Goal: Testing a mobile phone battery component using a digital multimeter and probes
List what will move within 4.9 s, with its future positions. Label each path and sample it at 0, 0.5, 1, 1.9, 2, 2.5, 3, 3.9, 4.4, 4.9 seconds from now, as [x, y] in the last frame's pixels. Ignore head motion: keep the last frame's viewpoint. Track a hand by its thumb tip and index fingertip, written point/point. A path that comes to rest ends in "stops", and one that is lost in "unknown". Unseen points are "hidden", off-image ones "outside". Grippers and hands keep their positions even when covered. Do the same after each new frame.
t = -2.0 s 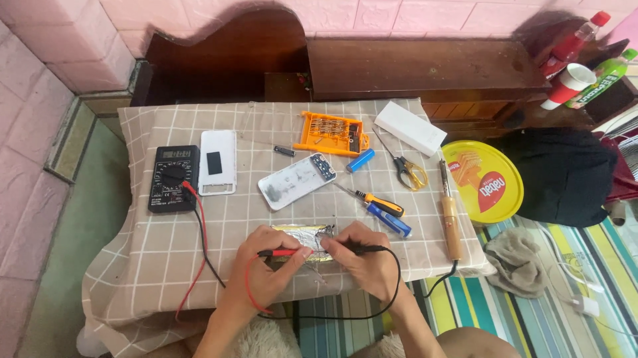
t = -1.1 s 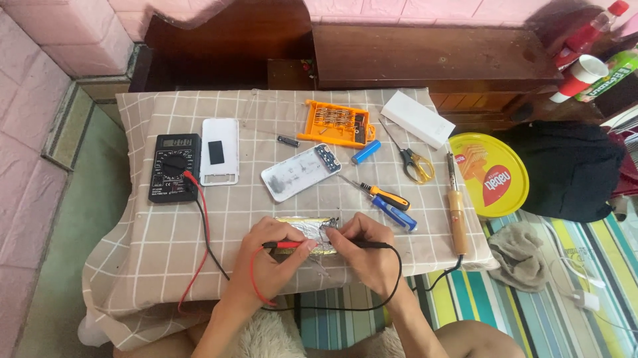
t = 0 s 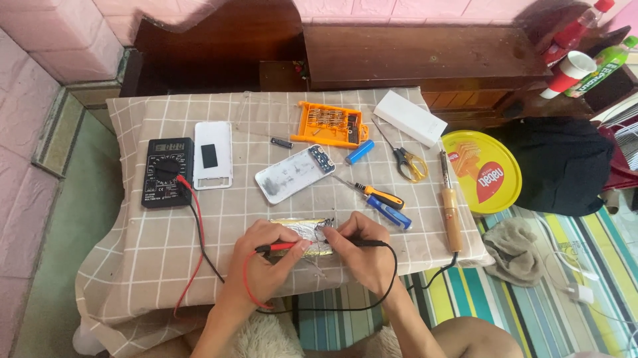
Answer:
black multimeter probe: [361, 243] [358, 241] [352, 240] [358, 232] stops
right hand: [327, 234]/[340, 245] [326, 232]/[340, 243] [318, 237]/[331, 238] [344, 238]/[339, 234] [343, 238]/[337, 235] [337, 238]/[333, 234] [336, 236]/[331, 233] [337, 237]/[332, 232] [341, 236]/[336, 234] [342, 236]/[337, 234]

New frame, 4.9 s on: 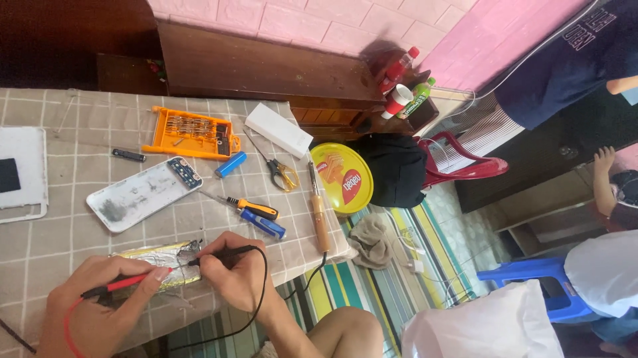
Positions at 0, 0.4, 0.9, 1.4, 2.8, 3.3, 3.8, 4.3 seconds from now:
red multimeter probe: [125, 283] [123, 283] [122, 285] [112, 289] [113, 289] [117, 294] [115, 294] [110, 295]
left hand: [160, 286]/[152, 279] [159, 285]/[149, 278] [153, 280]/[146, 281] [142, 279]/[137, 288] [148, 281]/[140, 285] [152, 283]/[146, 286] [149, 284]/[145, 285] [144, 282]/[144, 279]
right hand: [206, 263]/[200, 262] [204, 262]/[200, 259] [208, 264]/[202, 260] [208, 261]/[203, 261] [201, 265]/[195, 265] [206, 260]/[199, 260] [196, 265]/[190, 263] [195, 267]/[186, 263]

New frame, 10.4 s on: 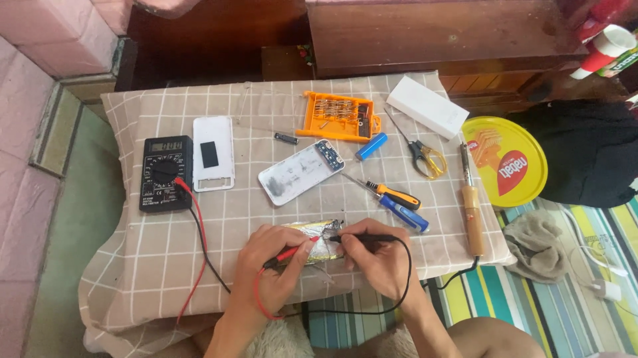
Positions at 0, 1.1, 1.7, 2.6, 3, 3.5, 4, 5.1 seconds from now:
black multimeter probe: [363, 238] [366, 238] [367, 239] [367, 239] [367, 240] [366, 239] [370, 239] [382, 224]
right hand: [345, 242]/[339, 239] [349, 241]/[344, 237] [348, 243]/[343, 239] [350, 244]/[344, 240] [351, 244]/[343, 240] [348, 244]/[342, 241] [353, 243]/[347, 243] [363, 224]/[358, 213]

